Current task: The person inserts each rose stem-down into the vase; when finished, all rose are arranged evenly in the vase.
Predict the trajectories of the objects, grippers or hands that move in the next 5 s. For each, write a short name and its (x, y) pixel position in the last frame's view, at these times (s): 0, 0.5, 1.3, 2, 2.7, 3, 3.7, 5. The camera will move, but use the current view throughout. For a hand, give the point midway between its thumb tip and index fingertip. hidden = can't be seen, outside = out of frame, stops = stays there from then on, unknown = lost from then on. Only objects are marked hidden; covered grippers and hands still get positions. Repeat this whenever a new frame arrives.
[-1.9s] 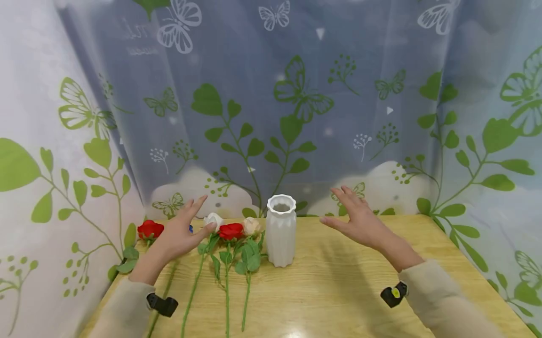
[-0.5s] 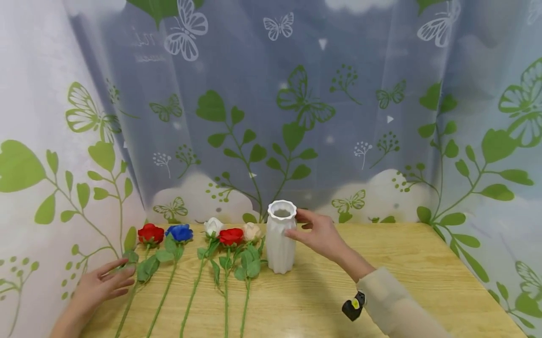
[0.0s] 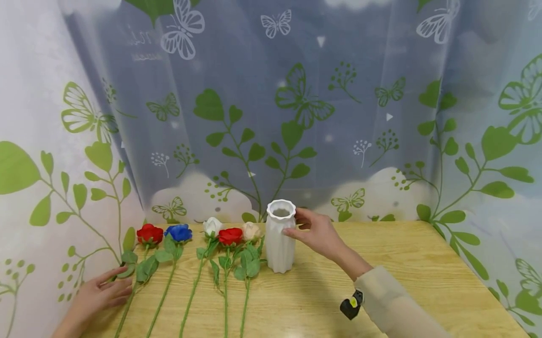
red rose: (150, 235) (150, 235) (148, 230) (153, 195) (140, 178) (134, 171) (122, 156) (188, 132)
left hand: (137, 267) (140, 272) (145, 268) (154, 241) (175, 216) (181, 203) (194, 176) (246, 177)

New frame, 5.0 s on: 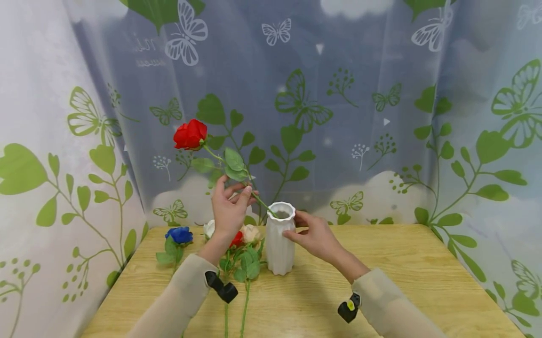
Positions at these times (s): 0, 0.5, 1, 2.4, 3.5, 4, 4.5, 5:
red rose: (191, 135) (208, 133) (232, 135) (255, 158) (250, 159) stops
left hand: (247, 179) (255, 180) (263, 185) (275, 203) (235, 220) (200, 234) (177, 254) (173, 264)

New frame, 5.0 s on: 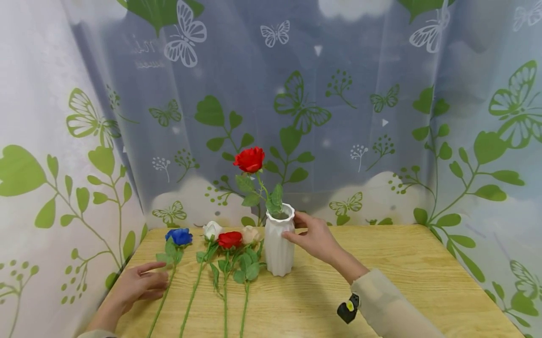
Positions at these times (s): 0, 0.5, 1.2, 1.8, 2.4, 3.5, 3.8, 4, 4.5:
blue rose: (179, 238) (178, 237) (166, 231) (158, 195) (149, 179) (158, 167) (173, 159) (187, 156) (219, 154)
left hand: (172, 265) (177, 271) (177, 259) (184, 226) (202, 203) (221, 183) (233, 183) (244, 186) (260, 191)

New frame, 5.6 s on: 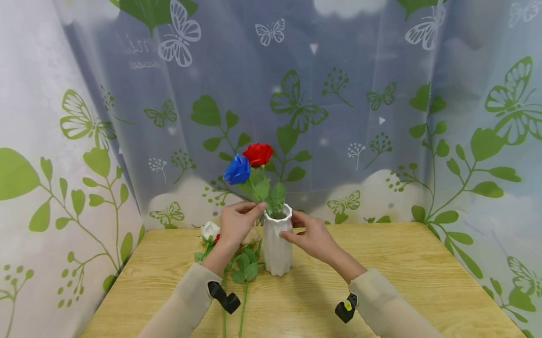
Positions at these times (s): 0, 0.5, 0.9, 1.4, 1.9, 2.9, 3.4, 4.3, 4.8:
blue rose: (237, 170) (242, 170) (249, 176) stops
white rose: (210, 231) (210, 231) (210, 231) (210, 231) (210, 231) (210, 231) (210, 231) (205, 231) (196, 210)
left hand: (264, 203) (261, 195) (266, 202) (254, 205) (221, 217) (196, 257) (197, 264) (206, 265) (208, 250)

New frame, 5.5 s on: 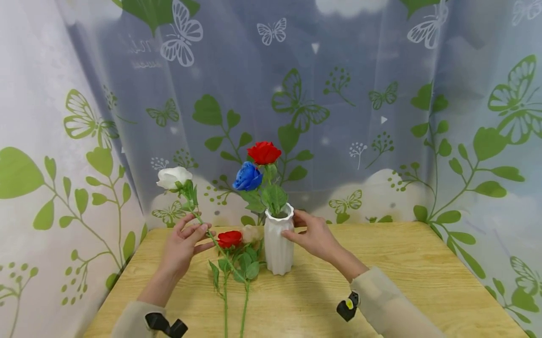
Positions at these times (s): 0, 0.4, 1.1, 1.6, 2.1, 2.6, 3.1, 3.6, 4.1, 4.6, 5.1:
white rose: (174, 178) (151, 172) (131, 172) (143, 162) (154, 160) (156, 157) (184, 156) (207, 157) (216, 156) (229, 164) (238, 170)
left hand: (206, 217) (204, 203) (201, 187) (211, 182) (221, 181) (224, 176) (242, 183) (256, 193) (258, 194) (264, 200) (267, 206)

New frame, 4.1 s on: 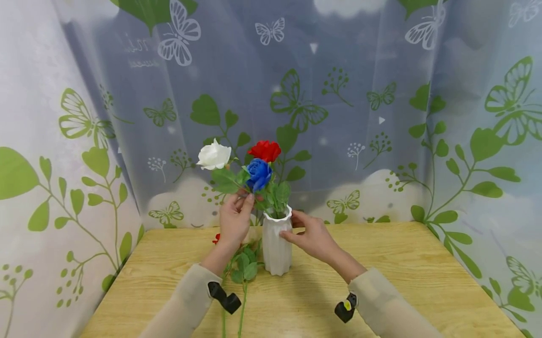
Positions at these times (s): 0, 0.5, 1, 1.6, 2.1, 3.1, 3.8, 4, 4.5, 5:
white rose: (214, 156) (227, 164) (236, 170) (239, 176) stops
red rose: (217, 238) (217, 238) (217, 238) (217, 238) (217, 238) (217, 238) (216, 245) (216, 246) (207, 246) (191, 225)
left hand: (256, 194) (262, 200) (266, 206) (264, 204) (266, 206) (231, 241) (223, 267) (222, 269) (219, 273) (213, 248)

